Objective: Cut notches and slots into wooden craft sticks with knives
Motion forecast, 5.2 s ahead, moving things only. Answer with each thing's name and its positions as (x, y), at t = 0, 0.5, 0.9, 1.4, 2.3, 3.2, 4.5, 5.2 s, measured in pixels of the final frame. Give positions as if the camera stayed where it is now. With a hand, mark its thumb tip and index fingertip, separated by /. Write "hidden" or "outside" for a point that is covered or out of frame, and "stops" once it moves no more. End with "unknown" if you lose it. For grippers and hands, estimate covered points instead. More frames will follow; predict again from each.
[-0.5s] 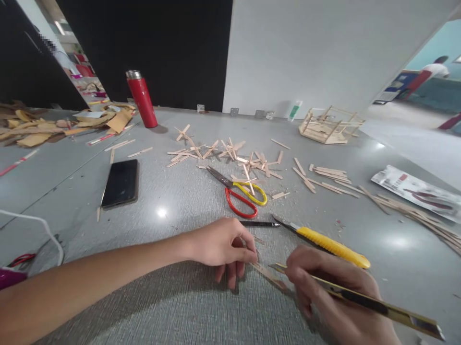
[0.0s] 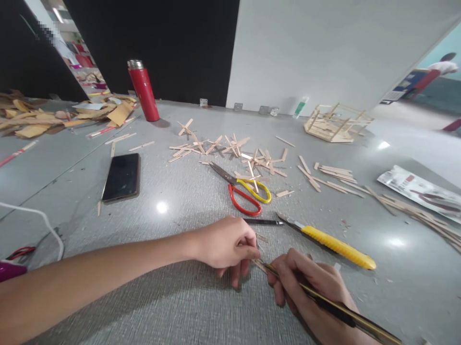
slim gold utility knife: (335, 308) (325, 309) (334, 309) (333, 311) (331, 314) (362, 291) (327, 289) (373, 332)
notched wooden craft stick: (262, 268) (259, 266) (260, 266) (261, 265) (261, 266) (278, 258) (275, 246) (295, 276)
left hand: (279, 263)/(251, 265) (279, 262)/(250, 264) (283, 263)/(251, 264) (284, 263)/(251, 264) (280, 264)/(256, 258) (275, 242)/(261, 246) (283, 249)/(266, 247) (325, 289)/(284, 285)

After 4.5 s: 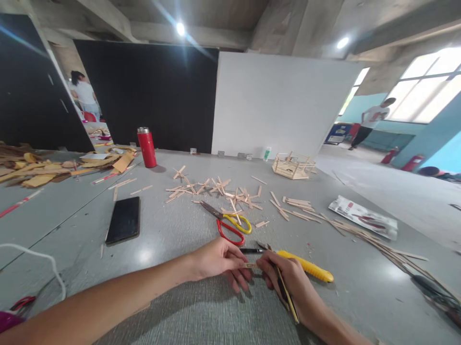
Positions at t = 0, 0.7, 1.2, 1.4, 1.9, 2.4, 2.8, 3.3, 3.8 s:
slim gold utility knife: (285, 291) (302, 306) (297, 295) (296, 259) (296, 244) stops
black pen: (249, 251) (249, 251) (249, 251) (249, 251) (249, 251) (249, 251) (249, 251) (240, 246) (282, 265)
notched wooden craft stick: (252, 266) (262, 282) (248, 263) (206, 243) (185, 206) stops
flat wooden craft stick: (279, 210) (279, 210) (279, 210) (279, 210) (279, 210) (275, 210) (250, 287) (259, 290) (242, 292)
left hand: (255, 266)/(247, 270) (273, 281)/(258, 294) (244, 260)/(236, 270) (216, 243)/(216, 232) (202, 241)/(235, 217) (227, 250)/(239, 243) (240, 280)/(237, 279) (254, 307)/(247, 291) (250, 315)/(248, 302)
right hand: (258, 258)/(266, 280) (265, 275)/(270, 306) (266, 260)/(260, 263) (293, 248)/(283, 242) (279, 211)/(278, 203) (273, 216)/(273, 211) (254, 278)/(255, 290) (264, 251)/(260, 256) (243, 268)/(253, 283)

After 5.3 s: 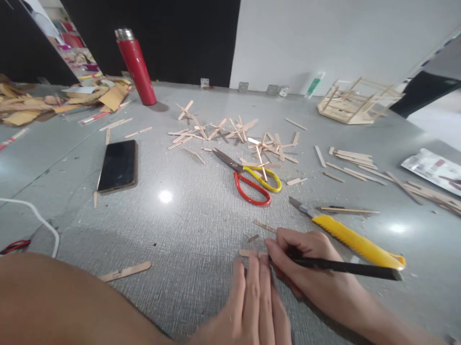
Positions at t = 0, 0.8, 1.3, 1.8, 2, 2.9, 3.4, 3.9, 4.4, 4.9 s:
black pen: (339, 267) (337, 268) (333, 263) (336, 269) (339, 271) (338, 262) (335, 267) (336, 267) (339, 266) (375, 239)
flat wooden craft stick: (255, 254) (257, 254) (257, 255) (257, 255) (257, 255) (259, 255) (257, 255) (259, 255) (260, 256) (269, 250)
left hand: (277, 302)/(272, 281) (274, 299)/(270, 274) (274, 298)/(271, 274) (279, 302)/(273, 275) (279, 303)/(272, 276) (277, 300)/(271, 274) (275, 299)/(272, 271) (276, 298)/(271, 269) (274, 296)/(271, 269) (275, 303)/(272, 275)
right hand: (261, 245)/(291, 269) (264, 240)/(295, 268) (261, 243)/(291, 268) (264, 241)/(296, 268) (263, 240)/(296, 267) (265, 238)/(289, 268) (263, 241)/(291, 271) (264, 239)/(296, 266) (268, 240)/(299, 266) (288, 217)/(307, 256)

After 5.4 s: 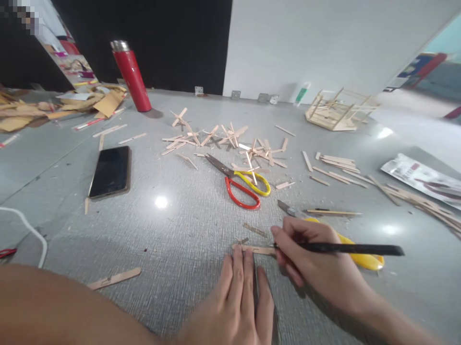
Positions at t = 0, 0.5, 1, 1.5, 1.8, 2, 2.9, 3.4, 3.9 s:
black pen: (340, 248) (323, 253) (322, 256) (322, 254) (322, 254) (321, 253) (312, 250) stops
right hand: (265, 229)/(287, 260) (256, 237)/(281, 262) (259, 236)/(284, 264) (260, 236)/(285, 264) (260, 236)/(287, 263) (258, 239)/(287, 264) (253, 234)/(278, 261) (252, 235)/(280, 258) (257, 236)/(286, 257)

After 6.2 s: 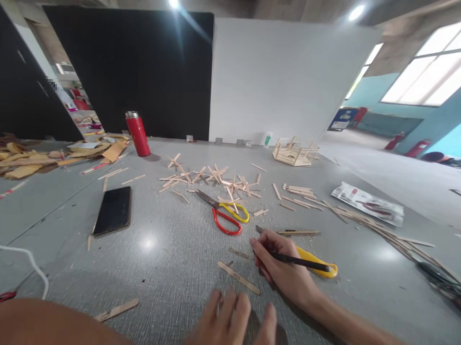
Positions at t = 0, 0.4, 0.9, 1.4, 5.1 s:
slim gold utility knife: (298, 233) (298, 233) (298, 233) (285, 229) (318, 275)
black pen: (295, 261) (289, 218) (292, 208) (283, 201) (283, 201)
flat wooden craft stick: (239, 278) (246, 279) (246, 276) (245, 277) (248, 280)
right hand: (246, 240)/(259, 256) (280, 211)/(281, 202) (297, 211)/(300, 202) (290, 222)/(293, 222) (270, 256)/(267, 270)

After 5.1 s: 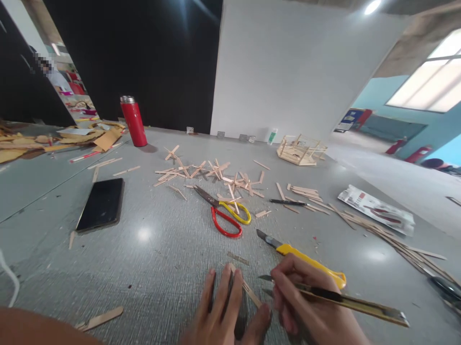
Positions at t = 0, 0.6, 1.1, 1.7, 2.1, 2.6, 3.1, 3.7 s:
slim gold utility knife: (339, 300) (315, 318) (312, 319) (312, 320) (301, 324) (300, 326) (302, 324) (304, 321)
left hand: (231, 315)/(257, 290) outside/(271, 297) outside/(269, 295) outside/(262, 294) (250, 343)/(258, 295) outside/(258, 292) stops
right hand: (276, 267)/(271, 280) (259, 281)/(274, 311) (256, 281)/(271, 311) (257, 282)/(274, 311) (262, 292)/(272, 316) (262, 290)/(272, 317) unknown

